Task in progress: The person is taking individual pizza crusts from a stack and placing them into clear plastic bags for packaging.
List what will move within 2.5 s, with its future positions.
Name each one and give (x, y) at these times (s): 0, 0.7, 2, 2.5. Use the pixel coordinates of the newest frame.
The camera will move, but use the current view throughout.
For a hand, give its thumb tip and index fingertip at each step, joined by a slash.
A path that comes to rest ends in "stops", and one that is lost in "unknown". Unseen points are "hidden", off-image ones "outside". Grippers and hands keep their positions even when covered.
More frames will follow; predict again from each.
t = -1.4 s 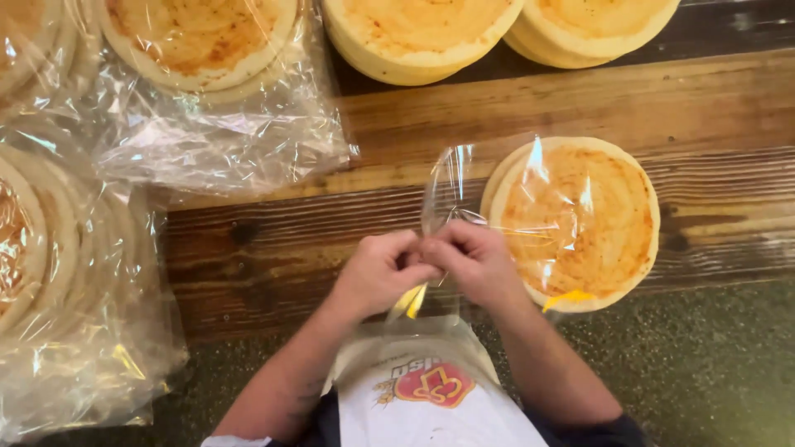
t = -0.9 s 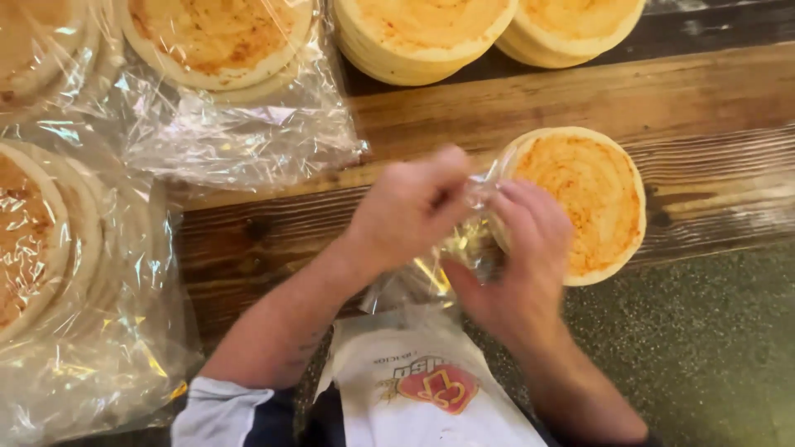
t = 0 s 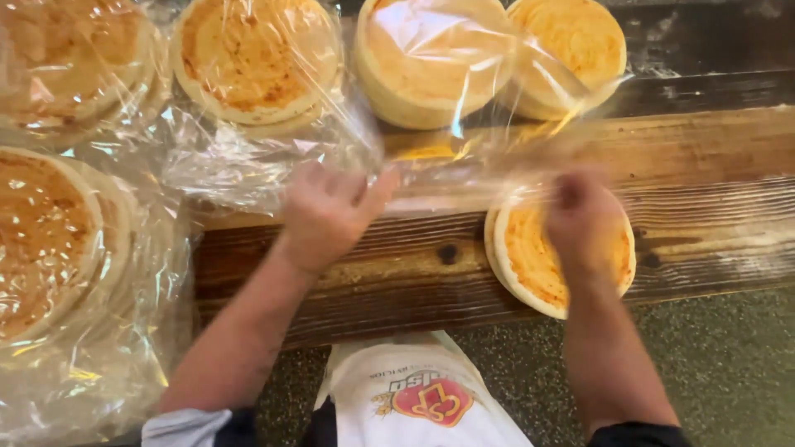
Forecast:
clear plastic bag: (453, 118) (399, 211) (409, 242) (428, 220)
round sauced pizza crust: (562, 248) (564, 249) (398, 291) (404, 249)
left hand: (374, 177)/(375, 167) (404, 231)/(407, 229) (329, 328)/(323, 330) (220, 209)/(260, 243)
right hand: (563, 193)/(554, 192) (600, 235)/(615, 225) (481, 301)/(479, 299) (638, 145)/(642, 163)

